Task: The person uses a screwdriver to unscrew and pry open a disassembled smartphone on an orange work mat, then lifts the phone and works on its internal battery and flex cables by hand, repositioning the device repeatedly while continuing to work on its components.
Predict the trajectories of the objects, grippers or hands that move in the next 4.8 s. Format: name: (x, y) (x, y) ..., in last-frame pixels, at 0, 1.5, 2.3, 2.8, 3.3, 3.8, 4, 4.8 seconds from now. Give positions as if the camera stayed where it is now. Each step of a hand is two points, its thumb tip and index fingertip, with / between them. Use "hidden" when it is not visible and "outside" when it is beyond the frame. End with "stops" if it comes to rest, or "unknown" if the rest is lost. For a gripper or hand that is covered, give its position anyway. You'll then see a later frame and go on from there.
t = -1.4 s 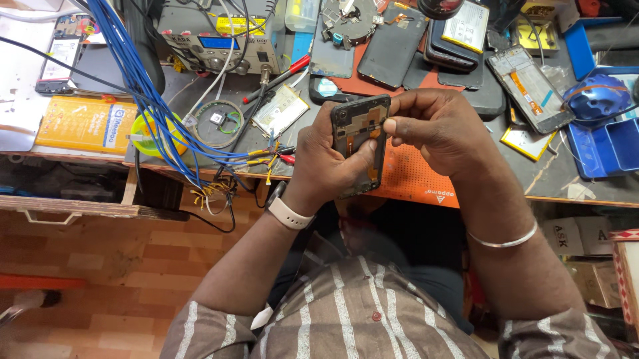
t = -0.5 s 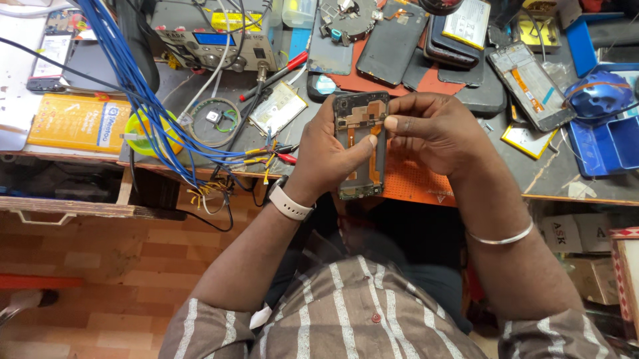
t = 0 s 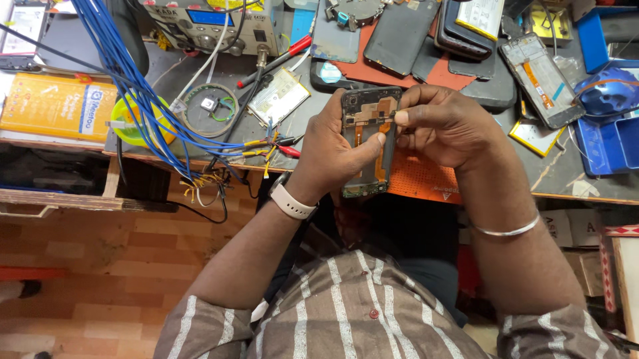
opened smartphone with orange flex cables: (367, 141) (364, 143) (361, 139) (345, 129) (356, 126) (362, 120) (367, 117) (370, 135)
left hand: (381, 136)/(373, 106) (375, 139)/(365, 108) (373, 130)/(362, 98) (356, 114)/(342, 84) (368, 107)/(356, 85) (374, 101)/(357, 86) (371, 99)/(356, 78) (365, 133)/(333, 64)
right hand: (405, 114)/(402, 110) (394, 115)/(397, 108) (391, 121)/(381, 116) (385, 164)/(374, 135) (388, 167)/(377, 136) (398, 158)/(387, 131) (410, 150)/(395, 127) (458, 165)/(468, 157)

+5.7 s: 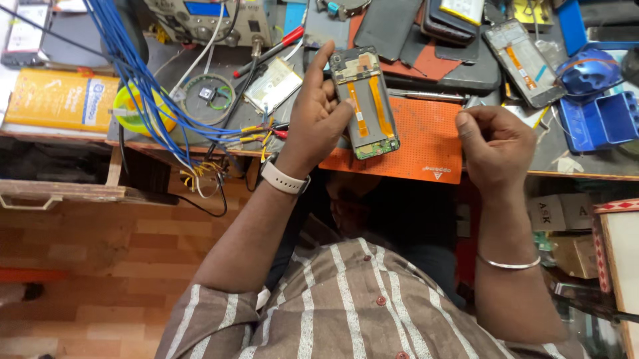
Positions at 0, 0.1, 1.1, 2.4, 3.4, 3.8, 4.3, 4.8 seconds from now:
opened smartphone with orange flex cables: (364, 103) (367, 103) (408, 125) (451, 131) (455, 131) (457, 132) (454, 133) (376, 117)
small black plastic phone cover piece: hidden hidden hidden hidden hidden (269, 73) (286, 63) (379, 125)
left hand: (349, 103)/(328, 44) (351, 103)/(330, 42) (395, 125)/(377, 50) (227, 75)/(223, 77) (275, 93)/(259, 68) (274, 78)/(272, 71) (274, 54)/(282, 59) (378, 132)/(376, 124)
right hand: (463, 118)/(463, 119) (463, 119)/(464, 120) (447, 134)/(443, 119) (474, 134)/(466, 130) (476, 133)/(470, 133) (481, 134)/(473, 130) (474, 132)/(465, 128) (391, 108)/(395, 113)

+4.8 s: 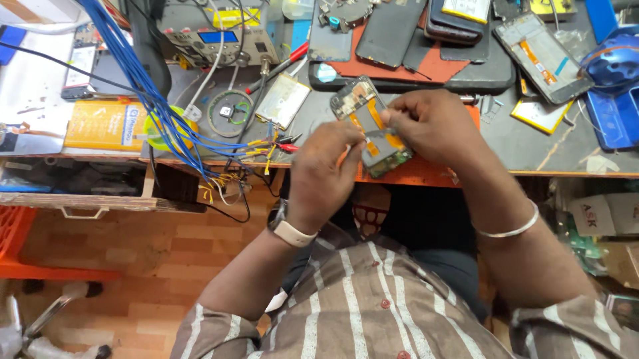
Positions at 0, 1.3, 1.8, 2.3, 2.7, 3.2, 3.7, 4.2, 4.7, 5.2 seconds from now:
opened smartphone with orange flex cables: (371, 127) (354, 130) (358, 129) (358, 130) (358, 132) (358, 131) (358, 132) (337, 136) (332, 137) (353, 131)
small black plastic phone cover piece: (369, 135) (377, 168) (378, 171) (379, 173) (378, 172) (379, 173) (383, 170) (378, 136) (374, 135) (396, 132)
silver precision screwdriver: (415, 113) (415, 113) (415, 113) (415, 113) (415, 113) (415, 113) (415, 113) (418, 107) (426, 110) (584, 107)
left hand: (362, 143)/(359, 136) (366, 184)/(365, 173) (370, 189)/(365, 173) (372, 190)/(365, 174) (371, 190)/(365, 175) (372, 187)/(366, 177) (372, 191)/(372, 176) (372, 163)/(379, 157) (365, 167)/(376, 152) (391, 158)/(393, 145)
right hand: (385, 117)/(391, 121) (394, 173)/(392, 158) (395, 175)/(393, 156) (393, 178)/(396, 156) (395, 177)/(394, 158) (395, 173)/(394, 157) (399, 166)/(400, 154) (444, 107)/(441, 99) (457, 115)/(463, 117) (603, 112)/(613, 118)

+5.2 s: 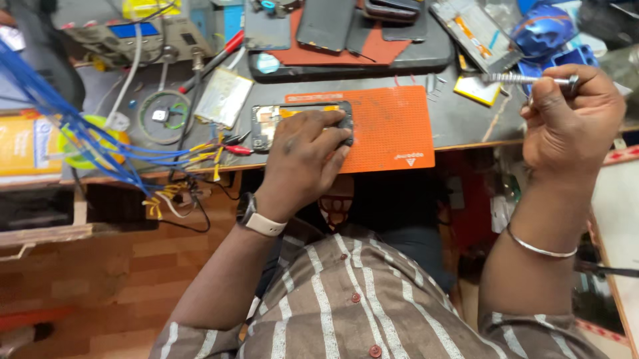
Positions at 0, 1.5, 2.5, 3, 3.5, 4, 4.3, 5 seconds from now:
small black plastic phone cover piece: (346, 122) (334, 117) (338, 115) (344, 118) stops
silver precision screwdriver: (521, 79) outside (365, 28) (395, 91) (382, 93) stops
left hand: (345, 150)/(345, 135) (345, 152)/(327, 134) (342, 140)/(334, 130) (347, 139)/(331, 130) (347, 141)/(335, 130) stops
right hand: (537, 82)/(546, 87) outside (372, 31)/(388, 17) (401, 91)/(422, 67) (384, 94)/(401, 66) stops

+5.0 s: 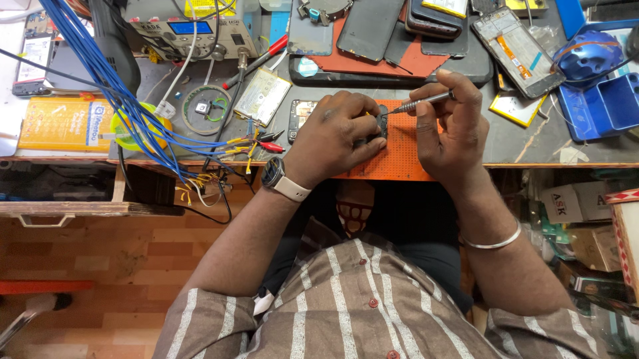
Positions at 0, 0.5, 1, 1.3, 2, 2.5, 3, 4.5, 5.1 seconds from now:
opened smartphone with orange flex cables: (337, 123) (334, 123) (325, 126) (323, 127) (312, 131) (312, 131) (315, 127) (306, 129) (331, 126)
small black plastic phone cover piece: (382, 125) (377, 125) (370, 128) (367, 129) hidden hidden hidden hidden (374, 128)
silver precision screwdriver: (418, 103) (392, 99) (385, 95) (382, 95) (369, 101) (363, 107) (355, 77) (230, 96) (434, 114)
left hand: (383, 146)/(370, 136) (377, 145)/(365, 134) (371, 147)/(359, 136) (368, 150)/(356, 137) (364, 154)/(358, 142) (364, 153)/(356, 143) (363, 156)/(352, 146) (355, 152)/(348, 133) (374, 149)/(370, 106)
right hand: (422, 102)/(441, 74) (387, 105)/(395, 84) (370, 100)/(384, 76) (370, 102)/(383, 73) (362, 105)/(368, 82) (366, 113)/(364, 87) (350, 88)/(363, 73) (235, 95)/(235, 92) (443, 112)/(456, 96)

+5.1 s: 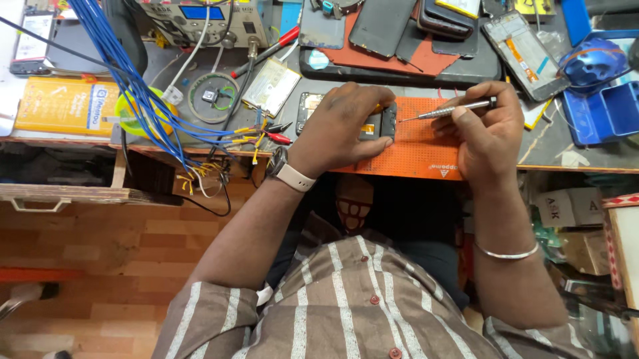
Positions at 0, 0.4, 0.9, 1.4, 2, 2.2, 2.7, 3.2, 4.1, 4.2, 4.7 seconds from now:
opened smartphone with orange flex cables: (346, 118) (347, 116) (348, 116) (348, 115) (348, 115) (347, 115) (348, 115) (326, 128) (331, 122) (336, 120) (355, 116)
small black plastic phone cover piece: (389, 122) (390, 120) (390, 121) (391, 121) (391, 121) (390, 121) (389, 126) (384, 128) (376, 131) (381, 129) (398, 122)
silver precision screwdriver: (448, 111) (445, 107) (443, 111) (442, 119) (442, 113) (441, 113) (444, 112) (430, 117) (428, 121) (432, 119) (447, 116)
left hand: (389, 142)/(388, 99) (388, 142)/(384, 123) (387, 144)/(376, 133) (386, 145)/(376, 133) (386, 146)/(375, 133) (387, 146)/(376, 133) (388, 144)/(389, 117) (373, 144)/(368, 132) (374, 140)/(367, 130) (376, 135)/(370, 129) (391, 129)/(385, 124)
right hand: (458, 109)/(472, 93) (454, 104)/(466, 93) (451, 107)/(464, 94) (448, 113)/(458, 101) (448, 108)/(459, 99) (448, 108)/(459, 98) (453, 109)/(464, 100) (440, 129)/(438, 128) (437, 123)/(449, 114) (439, 120)/(451, 109) (449, 117)/(462, 103)

